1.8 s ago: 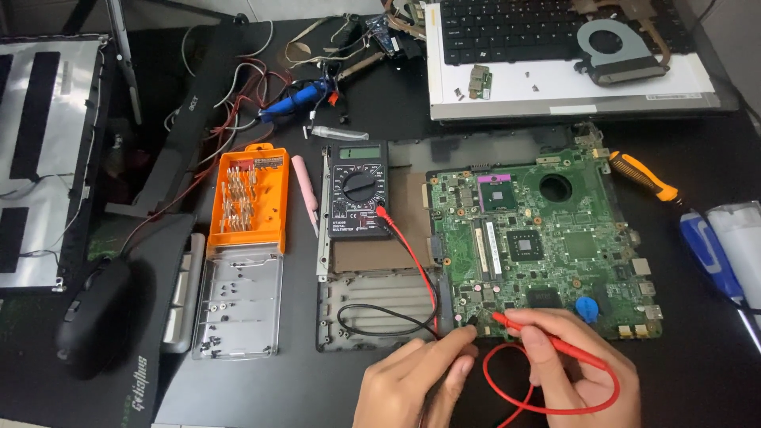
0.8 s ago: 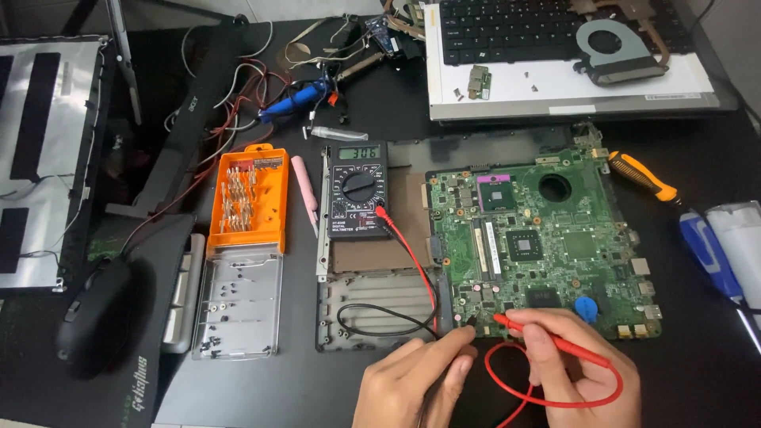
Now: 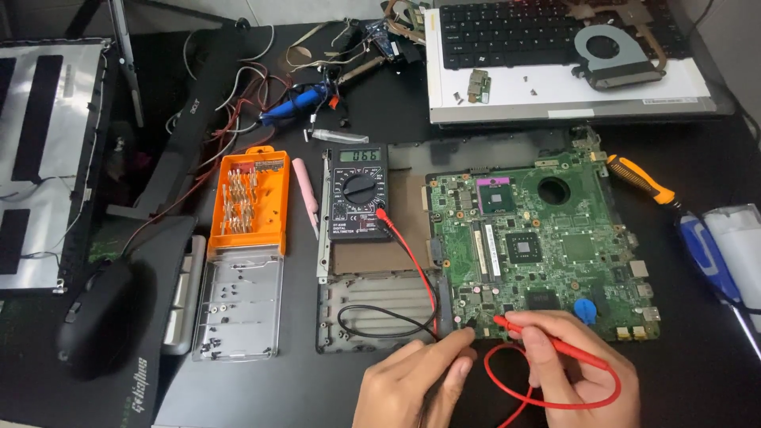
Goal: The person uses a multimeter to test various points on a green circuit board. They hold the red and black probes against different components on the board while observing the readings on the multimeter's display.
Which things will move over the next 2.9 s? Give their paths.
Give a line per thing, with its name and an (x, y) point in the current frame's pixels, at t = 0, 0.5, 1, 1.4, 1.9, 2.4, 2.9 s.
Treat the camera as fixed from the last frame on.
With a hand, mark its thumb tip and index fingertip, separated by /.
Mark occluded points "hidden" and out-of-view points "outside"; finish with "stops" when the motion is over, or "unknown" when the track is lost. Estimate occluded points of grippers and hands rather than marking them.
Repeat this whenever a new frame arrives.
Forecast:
red multimeter probe: (552, 344) (551, 344) (551, 344) (546, 358) (465, 322) (483, 313) (476, 233)
black multimeter probe: (471, 325) (471, 324) (473, 323) (470, 332) (436, 303) (452, 297) (466, 230)
left hand: (466, 359)/(472, 337) (467, 360)/(472, 335) (468, 355)/(471, 333) (465, 341)/(473, 324) (444, 293)/(434, 342) (446, 274)/(452, 306) (373, 272)/(358, 132)
right hand: (529, 327)/(507, 322) (529, 329)/(507, 324) (527, 330)/(508, 323) (522, 345)/(498, 331) (456, 292)/(438, 290) (441, 293)/(425, 293) (453, 241)/(446, 260)

